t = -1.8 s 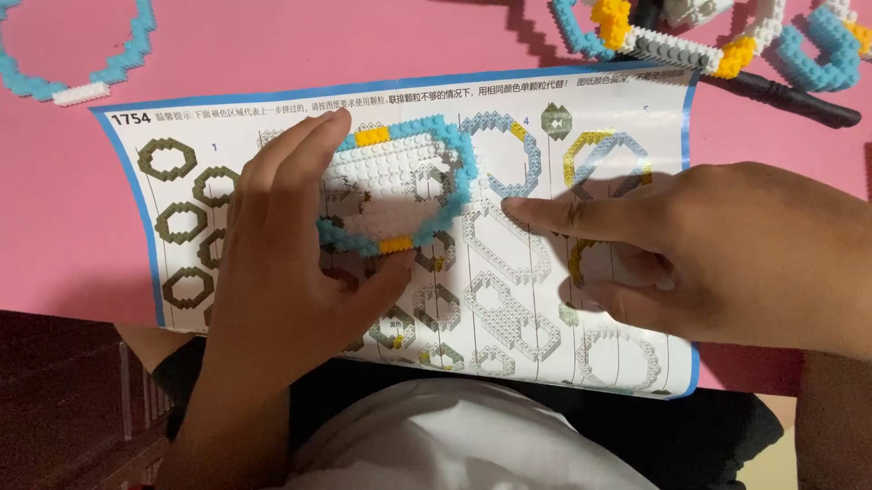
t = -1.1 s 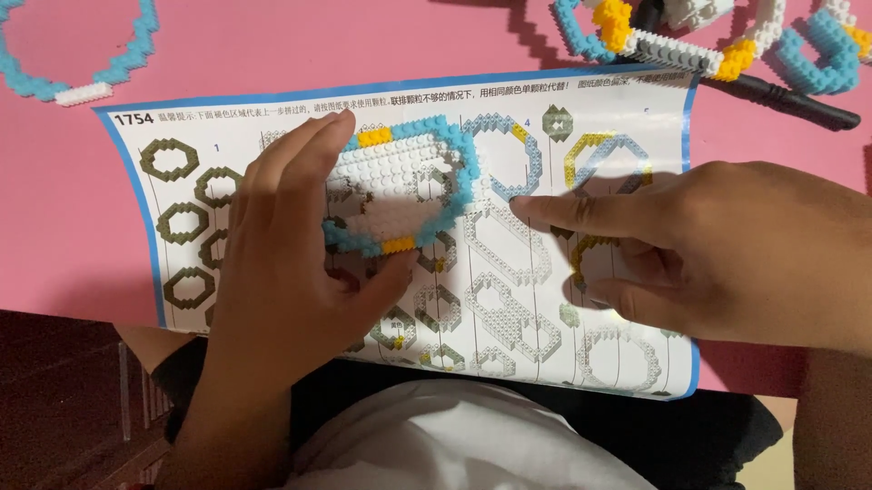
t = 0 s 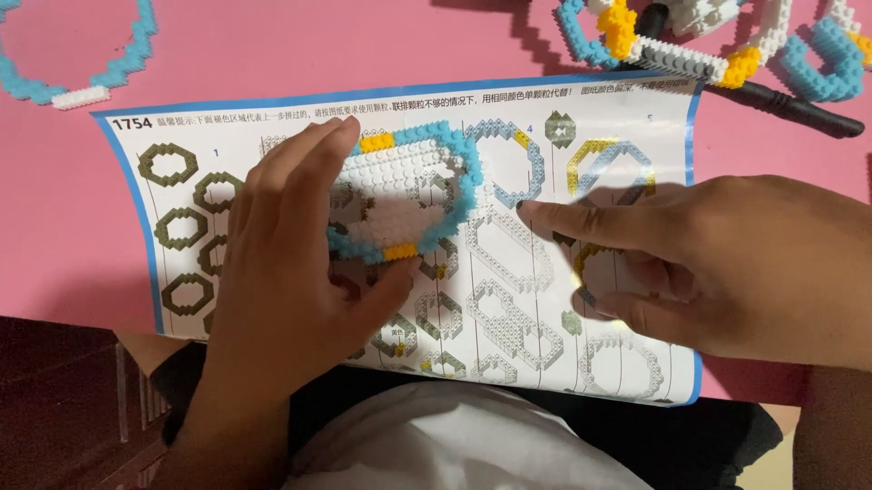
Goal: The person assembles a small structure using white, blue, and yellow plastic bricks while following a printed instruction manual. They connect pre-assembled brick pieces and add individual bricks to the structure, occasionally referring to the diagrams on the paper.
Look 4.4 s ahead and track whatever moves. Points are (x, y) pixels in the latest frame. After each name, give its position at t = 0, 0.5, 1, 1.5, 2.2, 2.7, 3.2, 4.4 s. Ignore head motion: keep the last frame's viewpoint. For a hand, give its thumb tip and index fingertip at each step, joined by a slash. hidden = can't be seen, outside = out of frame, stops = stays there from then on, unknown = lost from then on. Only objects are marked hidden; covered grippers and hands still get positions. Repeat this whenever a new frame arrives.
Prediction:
blue oval brick ring with yellow segments: (391, 192) (392, 192) (400, 198) (424, 227) (439, 237) (425, 223) (384, 179) (405, 193)
white oblong brick plate: (396, 193) (397, 192) (402, 200) (422, 229) (438, 241) (423, 228) (385, 188) (398, 199)
left hand: (413, 257)/(353, 135) (415, 257)/(351, 135) (411, 269)/(365, 136) (439, 303)/(388, 163) (430, 304)/(404, 172) (425, 290)/(390, 161) (403, 246)/(332, 120) (416, 268)/(357, 147)
right hand: (632, 293)/(539, 200) (621, 314)/(542, 211) (606, 307)/(514, 213) (501, 292)/(493, 141) (517, 287)/(475, 201) (616, 205)/(588, 214) (637, 154)/(612, 149) (591, 286)/(459, 260)

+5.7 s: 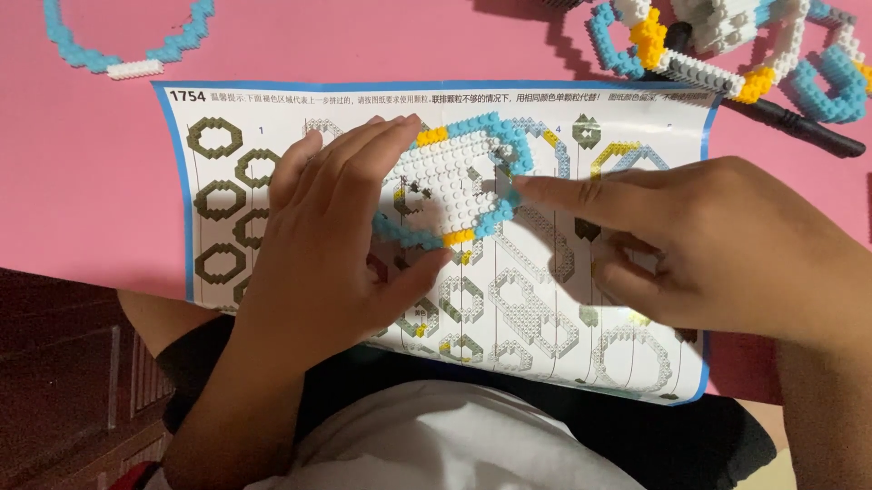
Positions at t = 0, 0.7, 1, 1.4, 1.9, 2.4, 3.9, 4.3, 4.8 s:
blue oval brick ring with yellow segments: (446, 182) (448, 188) (442, 187) (443, 183) (447, 186) (451, 187) (428, 166) (417, 156) (421, 157)
white oblong brick plate: (441, 184) (446, 191) (445, 192) (445, 192) (445, 192) (445, 192) (426, 169) (416, 162) (418, 162)
left hand: (448, 254)/(411, 137) (453, 255)/(413, 127) (445, 255)/(407, 127) (441, 255)/(398, 124) (457, 263)/(403, 121) (455, 266)/(407, 127) (435, 223)/(392, 106) (413, 223)/(381, 106) (428, 222)/(384, 109)
right hand: (624, 246)/(526, 189) (621, 220)/(544, 185) (610, 217)/(544, 184) (632, 194)/(574, 151) (633, 208)/(553, 176) (590, 217)/(544, 186) (639, 181)/(586, 159) (607, 209)/(550, 184) (606, 199)/(552, 174)

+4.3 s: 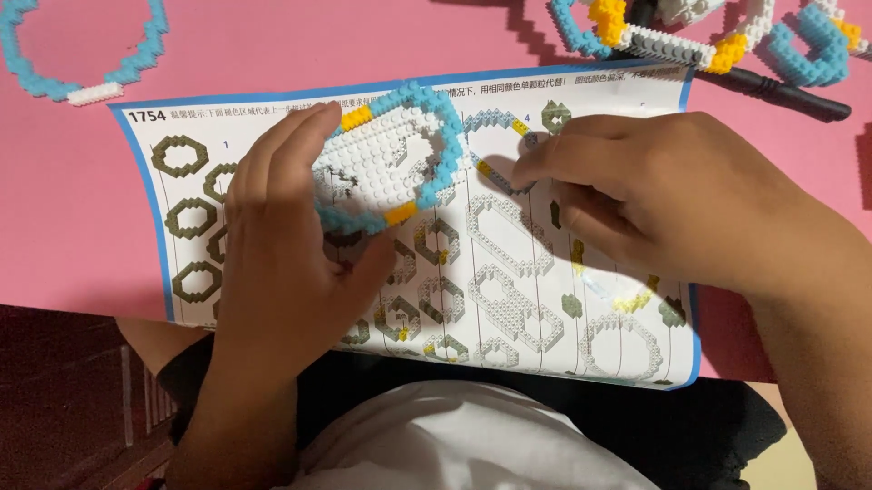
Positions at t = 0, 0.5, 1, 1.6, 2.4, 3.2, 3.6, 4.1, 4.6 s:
left hand: (381, 229)/(335, 113) (395, 227)/(336, 115) (399, 222)/(337, 114) (408, 224)/(336, 113) (398, 225)/(335, 121) (397, 226)/(337, 121) (432, 240)/(428, 203) (409, 235)/(418, 186) (402, 216)/(405, 174)
right hand: (578, 198)/(518, 177) (578, 188)/(520, 166) (576, 190)/(518, 172) (575, 188)/(509, 166) (530, 240)/(455, 209) (592, 209)/(531, 104) (604, 160)/(578, 47) (592, 207)/(517, 115) (696, 80)/(597, 40)

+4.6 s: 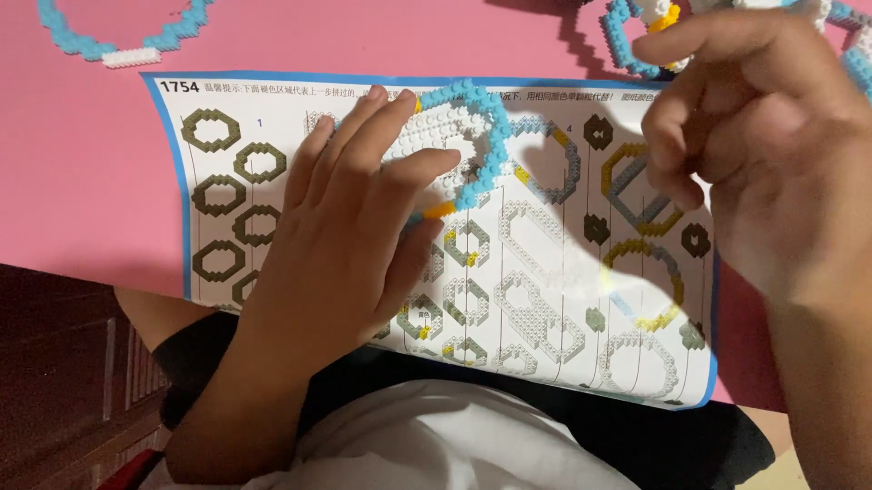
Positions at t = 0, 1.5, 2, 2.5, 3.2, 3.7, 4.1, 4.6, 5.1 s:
blue oval brick ring with yellow segments: (424, 154) (421, 154) (420, 151) (420, 153) (411, 154) (409, 156) (404, 147) (402, 140) (362, 116)
left hand: (439, 212)/(447, 169) (452, 224)/(415, 118) (434, 212)/(411, 116) (434, 217)/(347, 90) (431, 224)/(249, 52) (424, 221)/(250, 56) (421, 216)/(243, 46) (426, 213)/(255, 49) (398, 184)/(224, 48)
right hand: (762, 106)/(651, 57) outside/(775, 13) (835, 73)/(685, 72) (861, 50)/(717, 60) (855, 53)/(731, 48) outside/(731, 53) outside/(729, 54) outside/(727, 58) outside/(726, 58)

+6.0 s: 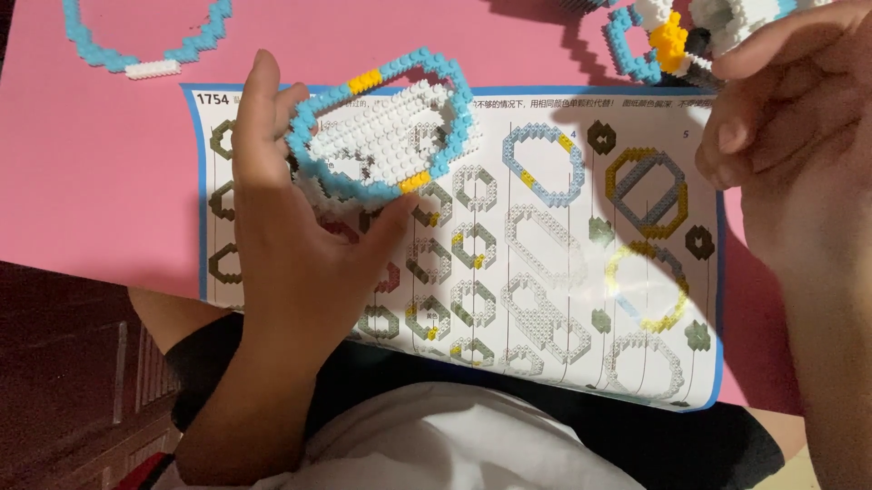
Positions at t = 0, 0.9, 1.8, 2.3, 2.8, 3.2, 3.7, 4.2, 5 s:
blue oval brick ring with yellow segments: (381, 127) (385, 128) (386, 126) (388, 126) (392, 131) (398, 138) (400, 138) (398, 136) (412, 160)
left hand: (411, 197)/(259, 64) (425, 192)/(265, 68) (403, 196)/(268, 64) (402, 196)/(267, 61) (397, 201)/(218, 45) (396, 207)/(226, 41) (401, 208)/(232, 46) (404, 206)/(228, 48) (432, 248)/(240, 124)
right hand: outside/(733, 64) (871, 40)/(720, 68) outside/(781, 58) outside/(781, 56) outside/(773, 55) outside/(769, 63) outside/(763, 63) outside/(774, 60) (669, 115)/(635, 134)

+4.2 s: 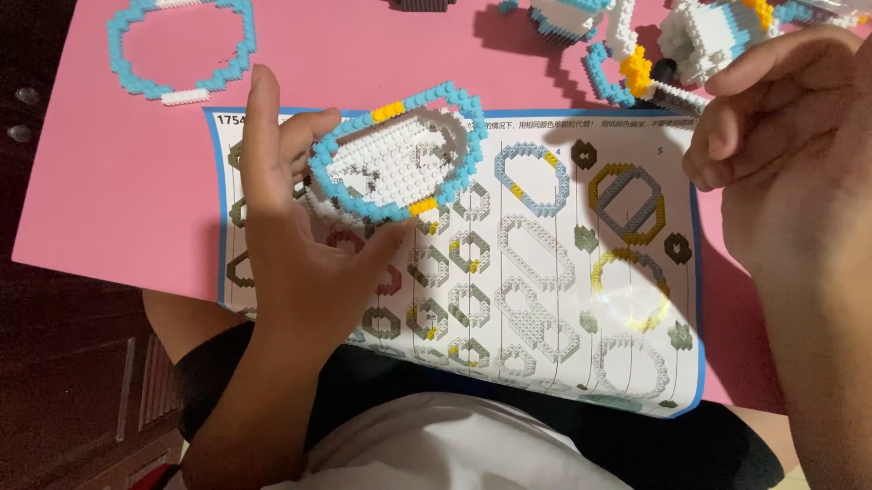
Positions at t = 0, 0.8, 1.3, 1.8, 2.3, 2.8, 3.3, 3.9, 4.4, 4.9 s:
blue oval brick ring with yellow segments: (399, 152) (411, 172) (399, 148) (489, 176) (602, 201) (601, 292) (397, 142) (379, 165) stops
left hand: (405, 215)/(258, 79) (429, 250)/(267, 140) (436, 231)/(232, 82) (514, 247)/(366, 121) (588, 393)/(569, 349) (561, 357)/(577, 245) (387, 213)/(287, 92) (368, 226)/(276, 101) (371, 231)/(290, 107) (385, 230)/(282, 105)
right hand: (866, 49)/(724, 86) (638, 134)/(610, 151) (833, 35)/(735, 86) (595, 242)/(570, 226) (664, 140)/(639, 156) (590, 246)/(563, 267) (608, 167)/(557, 176) (595, 165)/(553, 184) (601, 169)/(557, 182) (639, 118)/(571, 184)

